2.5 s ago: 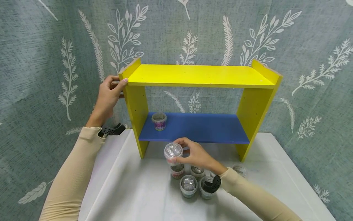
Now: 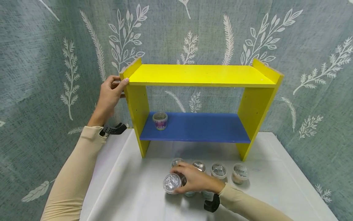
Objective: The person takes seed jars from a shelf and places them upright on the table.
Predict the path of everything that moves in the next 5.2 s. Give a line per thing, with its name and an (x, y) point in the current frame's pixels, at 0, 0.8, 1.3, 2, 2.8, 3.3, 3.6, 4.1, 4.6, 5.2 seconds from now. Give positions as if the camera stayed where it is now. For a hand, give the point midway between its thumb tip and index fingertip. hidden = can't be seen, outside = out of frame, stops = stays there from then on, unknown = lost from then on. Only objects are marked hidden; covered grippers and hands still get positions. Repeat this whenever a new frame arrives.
right hand: (167, 182) (167, 183) (166, 179) (164, 154) (160, 128) (161, 120) (158, 119) stops

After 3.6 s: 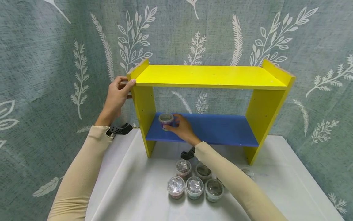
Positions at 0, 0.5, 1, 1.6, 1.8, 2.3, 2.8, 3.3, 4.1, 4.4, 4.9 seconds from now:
clear seed jar with purple label: (167, 121) (166, 120) (167, 120) (167, 123) (167, 124) (168, 126) (167, 130) (166, 135) (163, 144) (163, 149) (163, 156)
right hand: (164, 120) (162, 118) (163, 117) (164, 119) (164, 120) (165, 123) (164, 128) (162, 133) (160, 142) (159, 147) (158, 153)

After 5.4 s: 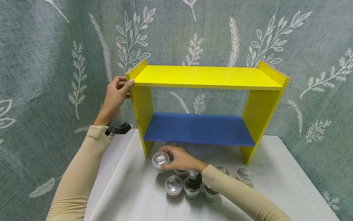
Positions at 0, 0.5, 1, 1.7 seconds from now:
clear seed jar with purple label: (161, 161) (160, 166) (160, 169) (161, 173)
right hand: (156, 159) (155, 165) (154, 167) (155, 171)

